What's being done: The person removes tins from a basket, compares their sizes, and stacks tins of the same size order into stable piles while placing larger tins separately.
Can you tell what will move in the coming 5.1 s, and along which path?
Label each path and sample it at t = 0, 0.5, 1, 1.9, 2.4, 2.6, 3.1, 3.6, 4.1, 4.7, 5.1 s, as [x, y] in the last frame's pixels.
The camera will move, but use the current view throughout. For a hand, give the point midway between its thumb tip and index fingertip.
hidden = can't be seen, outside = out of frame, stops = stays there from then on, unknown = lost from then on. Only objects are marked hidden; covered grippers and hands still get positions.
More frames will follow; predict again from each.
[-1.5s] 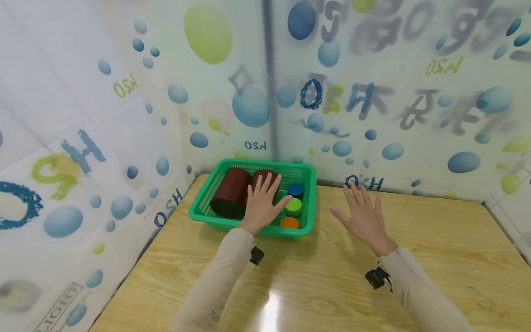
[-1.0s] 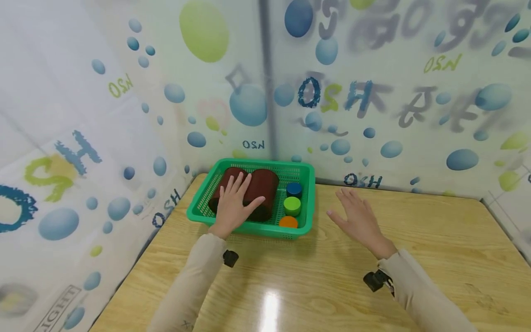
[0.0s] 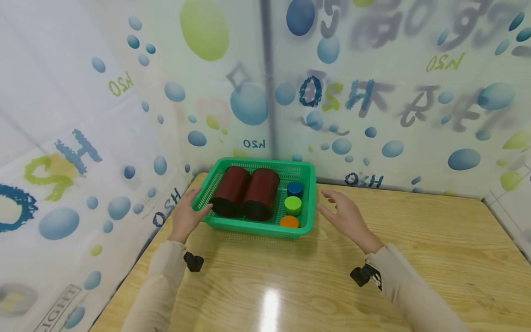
left hand: [201, 196] [193, 199] stops
right hand: [315, 199] [304, 196] [295, 196] [283, 204] [279, 210] [277, 210] [275, 215] [277, 218] stops

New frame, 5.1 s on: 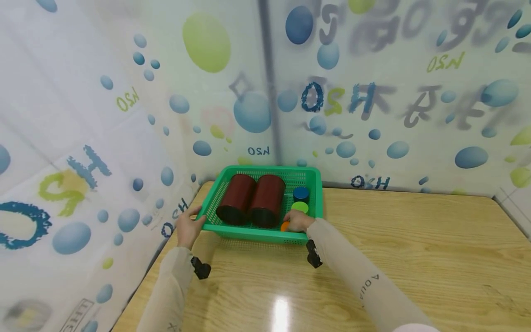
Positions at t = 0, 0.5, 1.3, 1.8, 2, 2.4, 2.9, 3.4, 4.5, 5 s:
orange round tin: [286, 227] [287, 221] [289, 214] [287, 211] [289, 208] [303, 202] [337, 199] [363, 205] [371, 218] [370, 218]
right hand: [280, 226] [278, 220] [280, 211] [280, 205] [283, 201] [298, 195] [332, 193] [358, 199] [363, 210] [362, 211]

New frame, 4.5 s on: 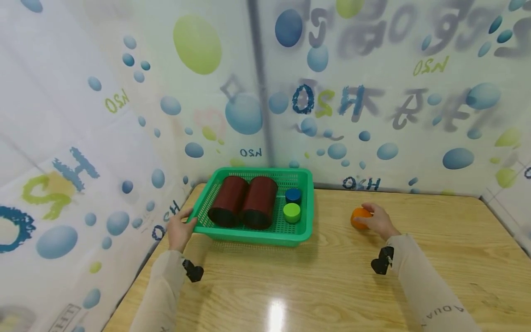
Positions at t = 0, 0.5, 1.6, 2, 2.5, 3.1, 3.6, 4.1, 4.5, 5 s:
right hand: [354, 211] [353, 212] [350, 204] [331, 200] [299, 189] [277, 190] [278, 195] [278, 189] [275, 196] [276, 202]

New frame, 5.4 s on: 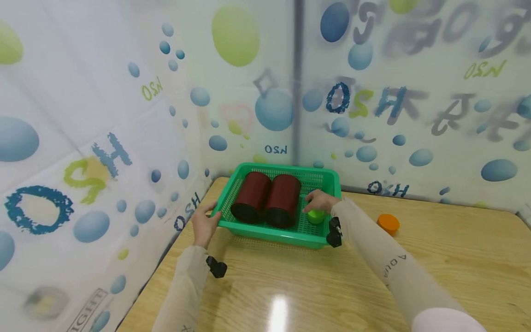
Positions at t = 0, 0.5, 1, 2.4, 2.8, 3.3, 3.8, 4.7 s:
lime green round tin: [315, 216] [314, 216] [306, 215] [307, 208] [307, 206] [307, 205] [309, 202] [333, 200]
right hand: [297, 206] [301, 209] [300, 213] [302, 206] [301, 205] [301, 202] [303, 199] [327, 196]

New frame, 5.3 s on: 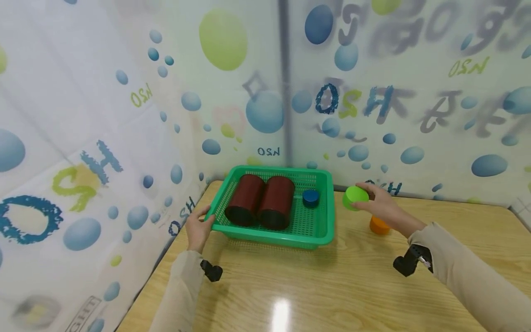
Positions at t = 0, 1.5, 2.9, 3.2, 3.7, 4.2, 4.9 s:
lime green round tin: [355, 197] [383, 215] stops
right hand: [349, 194] [378, 210] [354, 182] [321, 168] [296, 158] [298, 178] [300, 186]

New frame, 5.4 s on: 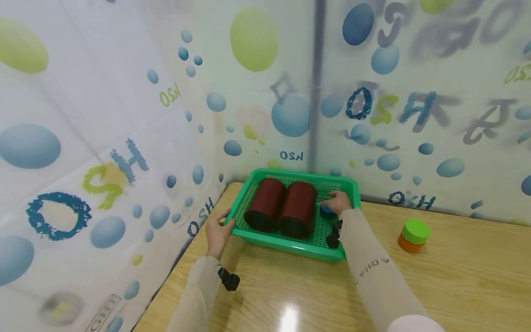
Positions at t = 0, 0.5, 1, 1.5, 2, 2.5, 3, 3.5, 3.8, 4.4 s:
blue round tin: [328, 209] [325, 206] [324, 207] [325, 206] [327, 198] [329, 193] [328, 189] [347, 172] [379, 170] [417, 205]
right hand: [321, 199] [320, 204] [321, 205] [321, 204] [324, 197] [326, 190] [325, 185] [346, 169] [377, 166] [414, 202]

